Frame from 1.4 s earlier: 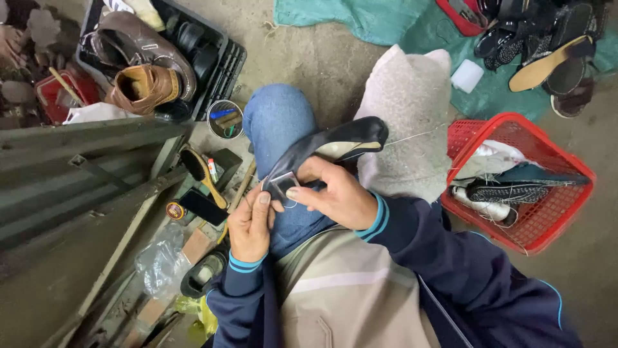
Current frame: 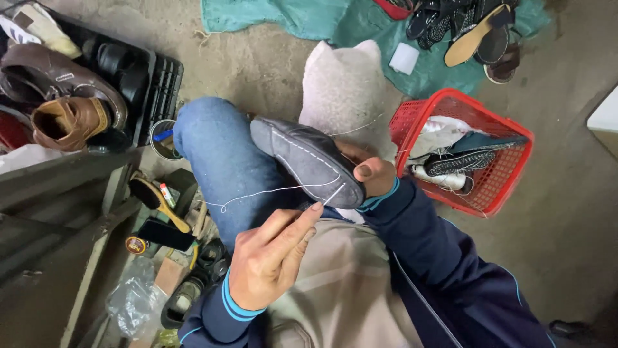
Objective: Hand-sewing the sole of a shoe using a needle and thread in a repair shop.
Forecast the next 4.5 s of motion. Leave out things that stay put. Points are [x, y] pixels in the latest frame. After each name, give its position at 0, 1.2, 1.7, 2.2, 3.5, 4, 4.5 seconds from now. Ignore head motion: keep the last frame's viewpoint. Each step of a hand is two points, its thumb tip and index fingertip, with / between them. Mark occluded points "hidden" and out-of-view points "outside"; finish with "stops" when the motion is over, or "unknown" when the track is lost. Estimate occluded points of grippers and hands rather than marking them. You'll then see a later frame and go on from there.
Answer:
black flat shoe with buckle: [307, 161] [273, 166] [271, 170] [271, 168] [262, 165] [254, 169] [257, 180]
stitching awl: [323, 202] [257, 217] [250, 217] hidden hidden hidden [211, 222]
white sewing thread: [275, 190] [275, 190] [275, 190] [275, 190] [275, 190] [275, 190] [303, 142]
left hand: [310, 231]/[320, 207] [237, 242]/[254, 220] [237, 240]/[254, 214] [247, 243]/[260, 212] [224, 231]/[240, 221] [206, 238]/[216, 223] [200, 235]/[211, 218]
right hand: [360, 175]/[312, 152] [279, 224]/[268, 200] [276, 226]/[266, 199] [281, 225]/[272, 201] [250, 223]/[247, 203] [231, 225]/[232, 209] [314, 155]/[312, 153]

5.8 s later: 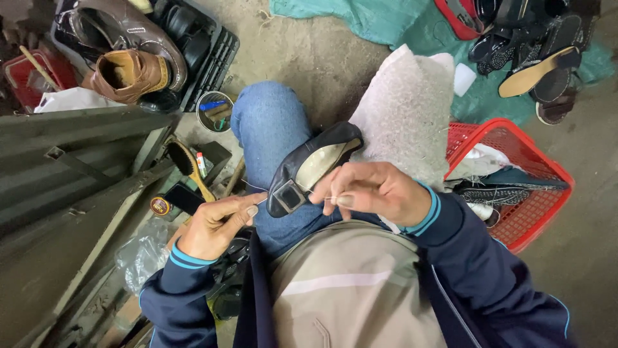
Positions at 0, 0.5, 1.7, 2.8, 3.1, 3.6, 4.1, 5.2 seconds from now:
white sewing thread: [326, 198] [380, 166] [382, 165] [392, 154] [333, 179] [330, 202] [382, 158] [388, 162]
left hand: [255, 211]/[267, 197] [263, 221]/[270, 200] [256, 217]/[271, 205] [262, 213]/[269, 195] stops
right hand: [341, 197]/[335, 204] [312, 192]/[302, 190] [311, 200]/[305, 200] [330, 186]/[320, 180] [349, 181]/[342, 160] [371, 215]/[364, 214] [309, 191]/[302, 191] [307, 196]/[299, 197]

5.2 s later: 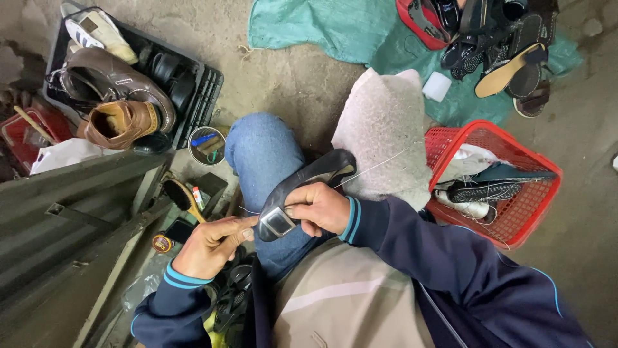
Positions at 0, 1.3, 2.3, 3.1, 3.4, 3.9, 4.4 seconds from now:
black flat shoe with buckle: [302, 184] [305, 184] [310, 175] [310, 158] [309, 158] [307, 168] [308, 166]
stitching awl: hidden [260, 236] [236, 240] [276, 217] [281, 206] [274, 236] [241, 235]
white sewing thread: [365, 171] [367, 171] [275, 215] [295, 188] [296, 186] [279, 202] [271, 207]
left hand: [248, 234]/[258, 222] [273, 238]/[266, 240] [258, 234]/[251, 245] [296, 212]/[293, 210] [294, 198]/[295, 194] [277, 240]/[264, 263] [244, 218]/[245, 244]
right hand: [292, 213]/[284, 215] [302, 209]/[296, 213] [311, 194]/[306, 197] [299, 165]/[302, 165] [302, 164]/[301, 161] [297, 180]/[300, 171] [307, 175]/[308, 174]

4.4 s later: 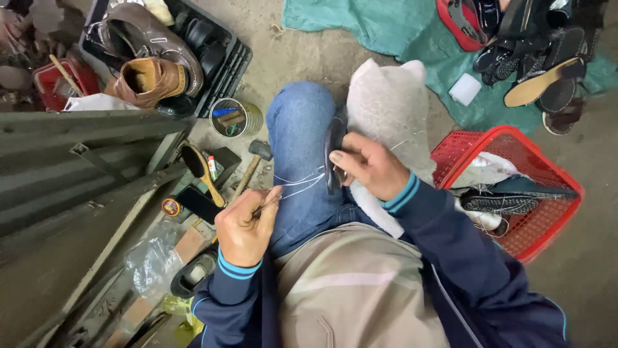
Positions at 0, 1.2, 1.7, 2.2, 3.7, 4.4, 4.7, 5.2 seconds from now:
black flat shoe with buckle: [335, 150] [335, 151] [335, 151] [335, 151] [359, 142] [365, 142] [349, 140] [304, 138]
stitching awl: [268, 203] [306, 189] [301, 185] [262, 194] [342, 194] [368, 195] [359, 185] hidden
white sewing thread: [299, 181] [326, 171] [319, 169] [301, 178] [416, 125] [409, 138] [419, 131] [347, 140]
left hand: [273, 187]/[270, 213] [314, 170]/[313, 171] [309, 172]/[312, 169] [276, 194]/[275, 209] [350, 182]/[361, 168] [369, 179]/[376, 163] [365, 171]/[345, 138] [249, 167]/[261, 161]

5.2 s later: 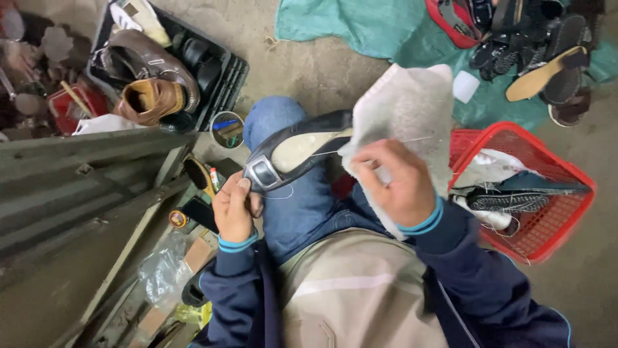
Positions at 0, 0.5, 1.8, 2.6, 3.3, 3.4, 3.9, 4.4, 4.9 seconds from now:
black flat shoe with buckle: [297, 150] [310, 151] [357, 167] [355, 163] [320, 174] [321, 171] [327, 174] stops
stitching awl: hidden hidden [357, 198] [364, 191] [287, 215] [288, 211] [304, 205] hidden hidden
white sewing thread: [333, 152] [271, 188] stops
left hand: [242, 181]/[254, 174] [253, 184]/[265, 175] [336, 221]/[349, 199] [342, 214]/[358, 193] [270, 233]/[286, 215] [270, 229]/[287, 211] [280, 222]/[303, 205] [289, 220]/[305, 206] [291, 219]/[305, 204]
right hand: [356, 162]/[351, 159] [283, 183]/[275, 151] [410, 190]/[377, 132] [406, 181]/[376, 126] [307, 212]/[293, 155] [310, 216]/[297, 159] [317, 210]/[302, 154] stops

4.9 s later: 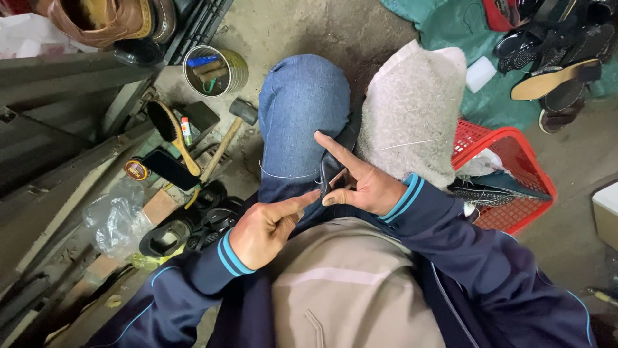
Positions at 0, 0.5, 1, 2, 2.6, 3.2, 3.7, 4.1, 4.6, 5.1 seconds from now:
white sewing thread: [292, 177] [292, 177] [292, 177] [292, 177] [374, 144] [371, 143] [371, 144] [368, 146] [391, 145] [393, 144]
left hand: [298, 210]/[316, 193] [296, 210]/[314, 207] [294, 217]/[310, 202] [290, 214]/[307, 207] [284, 220]/[306, 199] [283, 220]/[308, 200] [283, 222]/[307, 199] [289, 219]/[303, 214] [293, 217]/[310, 222] [298, 221]/[315, 215]
right hand: [328, 204]/[321, 132] [328, 203]/[321, 132] [326, 206]/[317, 137] [325, 197]/[343, 148] [323, 208]/[321, 176] [327, 201]/[326, 187] [325, 201]/[327, 191] [326, 205]/[328, 187] [331, 205]/[326, 186] [327, 207]/[322, 186]

